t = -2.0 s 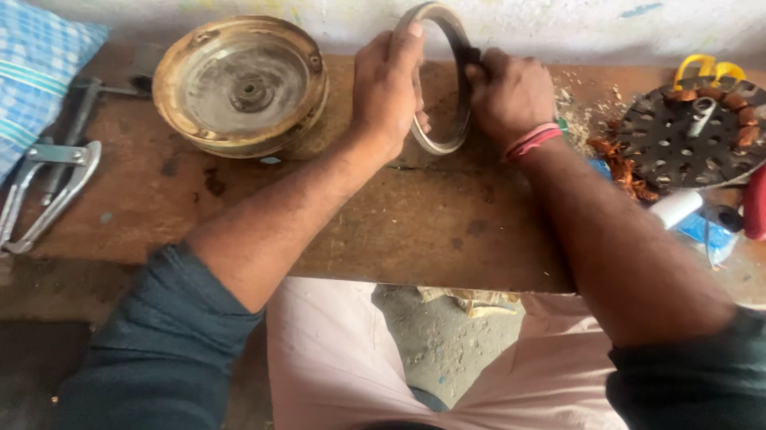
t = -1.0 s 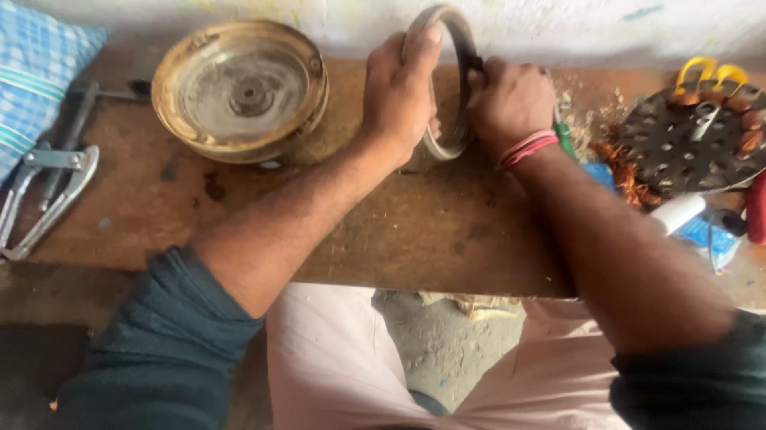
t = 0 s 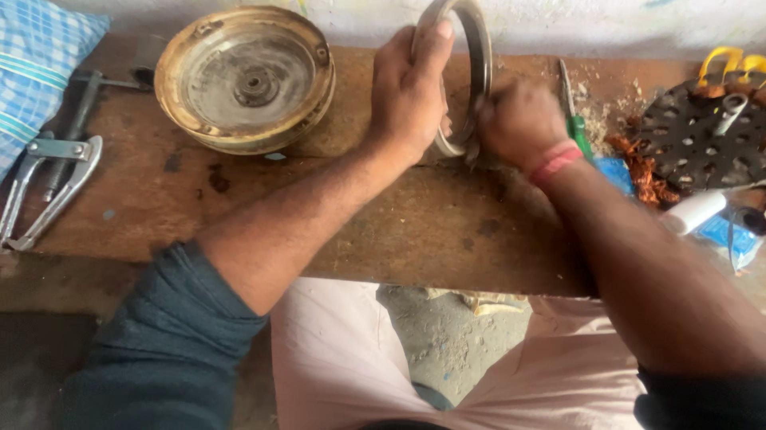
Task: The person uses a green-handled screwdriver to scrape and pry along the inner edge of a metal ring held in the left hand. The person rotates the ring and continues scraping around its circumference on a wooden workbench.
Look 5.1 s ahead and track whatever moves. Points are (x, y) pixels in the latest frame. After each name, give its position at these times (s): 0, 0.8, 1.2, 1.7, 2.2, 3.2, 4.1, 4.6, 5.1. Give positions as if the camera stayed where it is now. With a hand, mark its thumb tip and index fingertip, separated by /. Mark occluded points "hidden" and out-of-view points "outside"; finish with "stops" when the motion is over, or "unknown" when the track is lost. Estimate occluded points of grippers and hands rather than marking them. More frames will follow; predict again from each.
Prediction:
metal ring: (455, 74) (448, 78) (450, 71) (455, 76) (452, 78) (458, 93) (445, 101) stops
dark sandpaper strip: (478, 129) (481, 60) (482, 64) (488, 93) (475, 133) (543, 86) (491, 143) (483, 148) (482, 153)
left hand: (440, 30)/(440, 63) (435, 23)/(437, 61) (439, 26)/(439, 57) (444, 30)/(439, 65) (440, 31)/(441, 62) (426, 12)/(448, 70) (427, 34)/(437, 32) (428, 34)/(438, 30) (437, 37)/(441, 24)
right hand: (477, 97)/(485, 108) (481, 65)/(496, 74) (481, 71)/(491, 78) (477, 89)/(486, 104) (479, 100)/(481, 108) (540, 61)/(539, 68) (481, 116)/(493, 130) (475, 125)/(482, 139) (479, 129)/(481, 145)

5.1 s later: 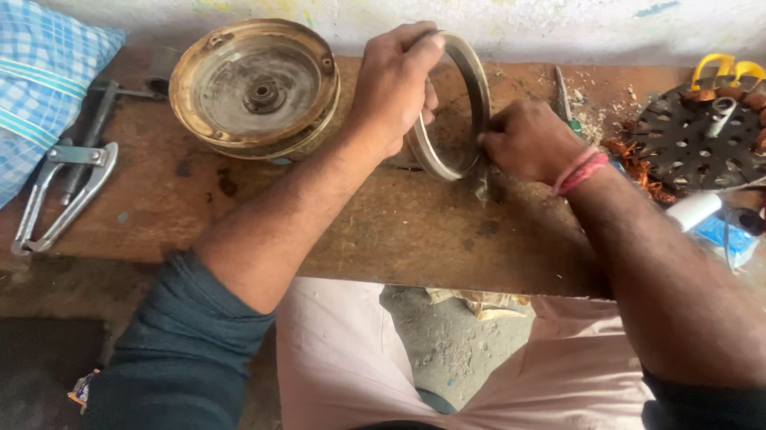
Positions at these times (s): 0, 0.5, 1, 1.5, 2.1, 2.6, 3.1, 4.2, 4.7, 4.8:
metal ring: (449, 105) (450, 100) (449, 100) (450, 102) (469, 131) (481, 136) (466, 134) stops
dark sandpaper strip: (485, 155) (489, 116) (486, 77) (485, 74) (545, 108) (486, 102) (435, 88) stops
left hand: (438, 42)/(442, 30) (434, 40)/(430, 20) (436, 48)/(437, 24) (437, 43)/(442, 30) (419, 116)/(421, 100) (479, 92)/(481, 111) (443, 90)/(439, 86) (422, 100)/(430, 100) (429, 95)/(438, 90) (421, 99)/(427, 90)
right hand: (482, 132)/(484, 147) (490, 87)/(492, 103) (483, 73)/(494, 85) (484, 71)/(495, 78) (545, 65)/(540, 58) (514, 96)/(519, 93) (505, 112)/(512, 82) (502, 96)/(511, 84) (495, 97)/(508, 83) (493, 98)/(508, 84)

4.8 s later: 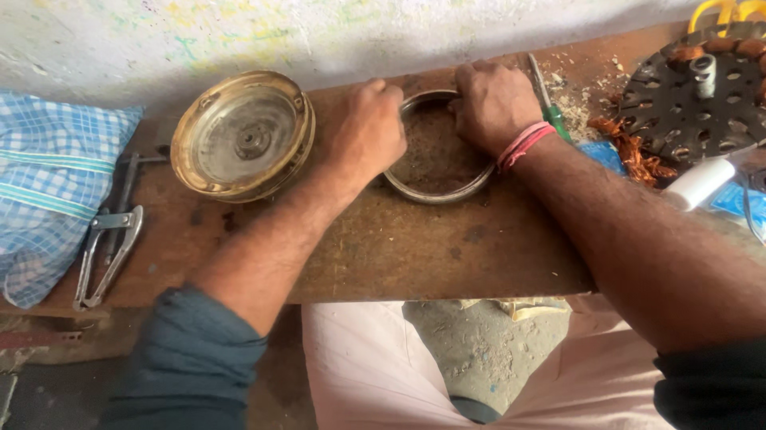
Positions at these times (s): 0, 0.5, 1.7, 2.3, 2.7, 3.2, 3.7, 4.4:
dark sandpaper strip: (398, 113) (396, 116) hidden (414, 92) (394, 117) hidden hidden hidden
left hand: (387, 121)/(391, 111) (383, 124)/(388, 119) (392, 112)/(399, 111) (404, 102)/(406, 104) (383, 120)/(385, 123) (378, 126)/(383, 123) (408, 115)/(416, 106) (416, 108)/(420, 88)
right hand: (456, 104)/(467, 88) (455, 106)/(468, 91) (456, 105)/(465, 94) (455, 106)/(464, 93) (453, 109)/(466, 99) (454, 109)/(466, 98) (454, 106)/(461, 99) (464, 121)/(470, 108)

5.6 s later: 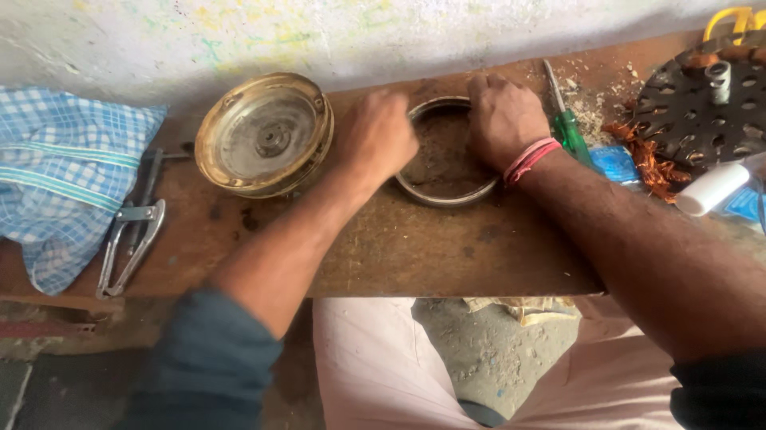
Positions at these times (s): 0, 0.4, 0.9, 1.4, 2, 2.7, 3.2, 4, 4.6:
dark sandpaper strip: hidden hidden hidden (398, 122) (393, 119) (392, 124) (428, 99) (394, 128) (376, 178)
left hand: (391, 129)/(395, 121) (383, 130)/(389, 127) (390, 126)/(394, 122) (393, 120)/(388, 128) (392, 123)/(388, 122) (394, 120)/(391, 122) (415, 102)/(421, 95) (387, 130)/(392, 131) (382, 136)/(387, 133)
right hand: (476, 107)/(477, 96) (476, 113)/(478, 94) (477, 110)/(476, 98) (380, 270)/(386, 261) (304, 419)/(308, 411) (463, 104)/(468, 102) (472, 108)/(469, 100) (473, 110)/(470, 101) (473, 116)/(471, 102)

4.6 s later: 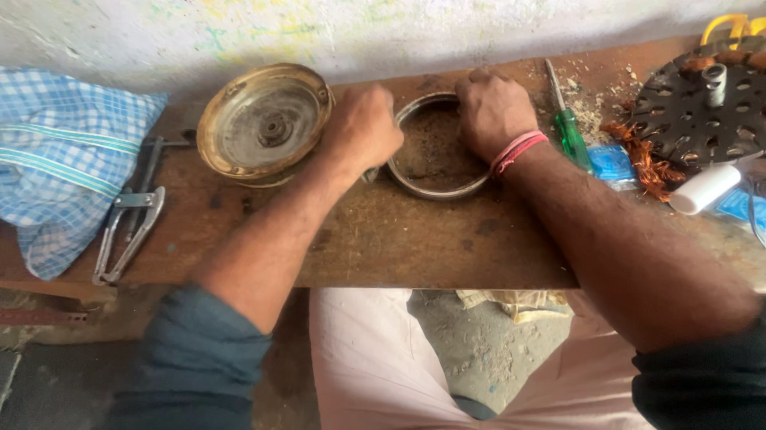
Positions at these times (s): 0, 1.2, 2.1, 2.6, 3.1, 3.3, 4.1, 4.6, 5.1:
dark sandpaper strip: (373, 170) hidden hidden (438, 89) (436, 90) (423, 108) (375, 176) hidden hidden
left hand: (381, 128)/(385, 124) (404, 109)/(406, 99) (411, 104)/(419, 95) (418, 92)/(429, 88) (420, 100)/(434, 91) (421, 94)/(435, 85) (377, 135)/(380, 127) (393, 120)/(396, 108) (431, 89)/(450, 82)

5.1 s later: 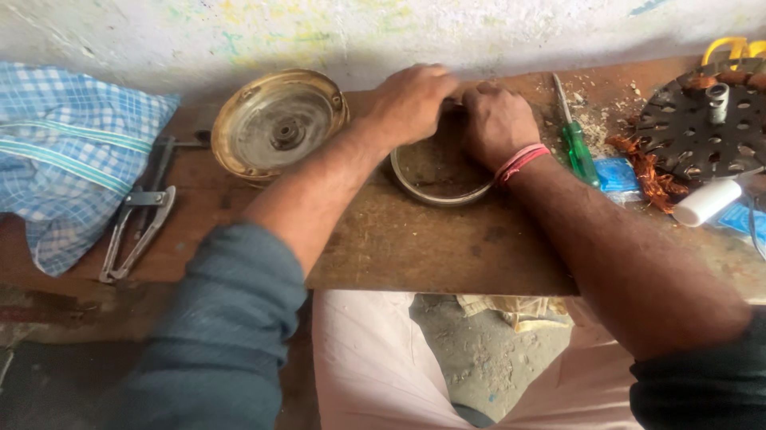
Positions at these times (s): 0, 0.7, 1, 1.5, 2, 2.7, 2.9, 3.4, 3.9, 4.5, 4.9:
metal ring: (444, 152) (438, 152) (439, 151) (443, 149) (439, 147) (431, 142) (431, 142) (431, 142) (440, 137) stops
dark sandpaper strip: hidden hidden hidden (385, 177) (420, 72) (438, 58) (453, 60) (464, 58) (474, 90) (473, 105) (440, 99)
left hand: (435, 97)/(454, 90) (404, 115)/(408, 107) (410, 106)/(416, 96) (386, 134)/(388, 132) (431, 66)/(430, 69) (407, 61)/(397, 64) (427, 67)/(415, 74) (443, 78)/(444, 90) (404, 120)/(400, 95) (405, 117)/(403, 100) (410, 108)/(413, 112)
right hand: (471, 119)/(467, 105) (470, 114)/(466, 107) (467, 112)/(467, 109) (470, 111)/(470, 106) (475, 112)/(473, 108) (475, 58)/(479, 47) (475, 48)/(471, 44) (467, 60)/(467, 63) (474, 89)/(468, 91) (476, 102)/(475, 103) (446, 90)/(456, 91)

